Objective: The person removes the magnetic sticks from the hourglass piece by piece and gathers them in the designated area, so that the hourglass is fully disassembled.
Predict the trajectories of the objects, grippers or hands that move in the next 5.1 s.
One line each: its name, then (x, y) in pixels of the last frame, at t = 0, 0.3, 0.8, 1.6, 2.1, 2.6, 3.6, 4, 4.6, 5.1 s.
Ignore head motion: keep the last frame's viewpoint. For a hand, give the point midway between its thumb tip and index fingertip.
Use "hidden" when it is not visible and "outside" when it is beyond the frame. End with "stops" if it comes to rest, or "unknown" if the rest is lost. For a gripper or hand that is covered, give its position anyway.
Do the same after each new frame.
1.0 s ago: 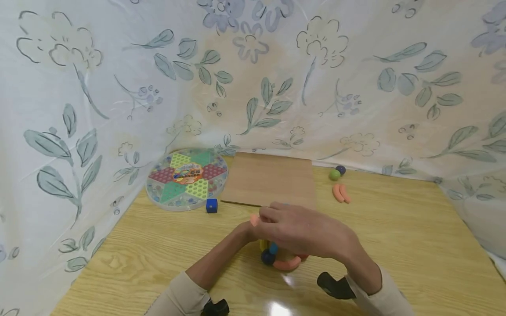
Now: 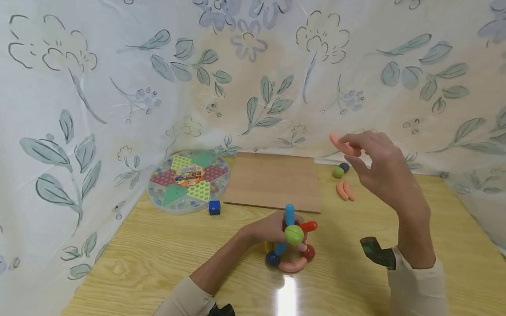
curved peach magnetic stick: (344, 146) (357, 151) (357, 182) (357, 193) stops
green magnetic ball: (294, 234) (294, 234) (294, 234) (294, 234) (294, 234) (294, 234) (294, 234) (293, 235) (294, 232) (295, 221)
right hand: (347, 153) (360, 155) (360, 182) (351, 190) (347, 188) (351, 178) (290, 219) (299, 258) (298, 246) (294, 234)

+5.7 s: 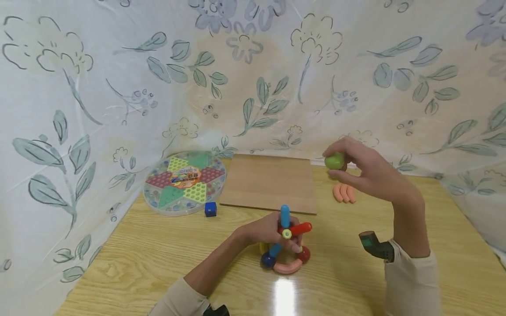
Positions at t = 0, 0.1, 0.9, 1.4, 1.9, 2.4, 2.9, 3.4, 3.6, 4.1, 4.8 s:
green magnetic ball: (334, 161) (340, 154) (355, 164) (346, 176) stops
red magnetic stick: (301, 228) (301, 228) (301, 228) (301, 228) (301, 228) (301, 228) (301, 228) (301, 228) (301, 228) (302, 227) (335, 187)
right hand: (330, 169) (336, 161) (356, 162) (350, 175) (348, 175) (350, 170) (328, 190) (307, 233) (300, 238) (299, 236) (332, 194)

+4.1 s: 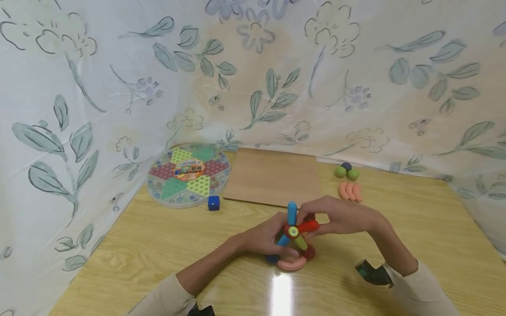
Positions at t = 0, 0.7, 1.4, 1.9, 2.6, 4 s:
red magnetic stick: (308, 226) (344, 187) (350, 215) stops
right hand: (306, 236) (341, 194) (350, 214) (353, 223) (356, 217) (293, 216)

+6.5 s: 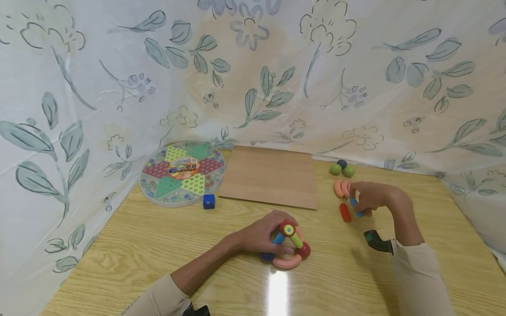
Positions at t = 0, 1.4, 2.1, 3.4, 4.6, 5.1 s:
light green magnetic stick: (289, 230) (289, 230) (289, 230) (288, 230) (288, 215) (306, 200)
right hand: (356, 208) (347, 211) (345, 203) (288, 240) (288, 226) (301, 206)

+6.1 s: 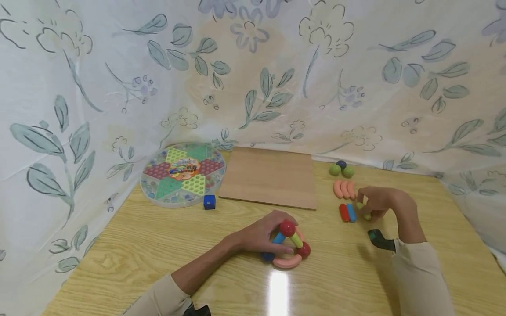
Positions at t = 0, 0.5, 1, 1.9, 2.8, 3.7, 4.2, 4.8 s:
left hand: (296, 239) (296, 240) (296, 239) (297, 238) (294, 248) (295, 249) (294, 250) (293, 246)
right hand: (363, 209) (361, 209) (363, 207) (293, 224) (288, 240) (291, 246) (293, 245) (299, 234)

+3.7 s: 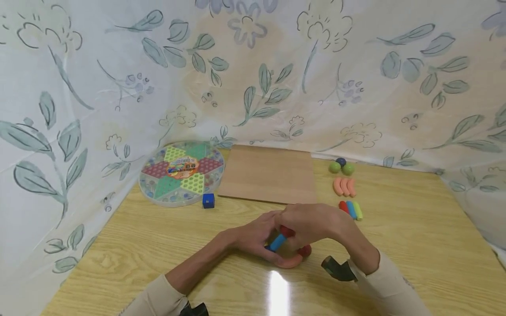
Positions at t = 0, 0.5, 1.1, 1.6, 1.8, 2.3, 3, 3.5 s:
red magnetic ball: (287, 230) (288, 230) (293, 220) (330, 176) (356, 161) (375, 156) (359, 165) (354, 162)
right hand: (292, 243) (293, 242) (299, 230) (326, 185) (352, 164) (373, 154) (366, 166) (365, 166)

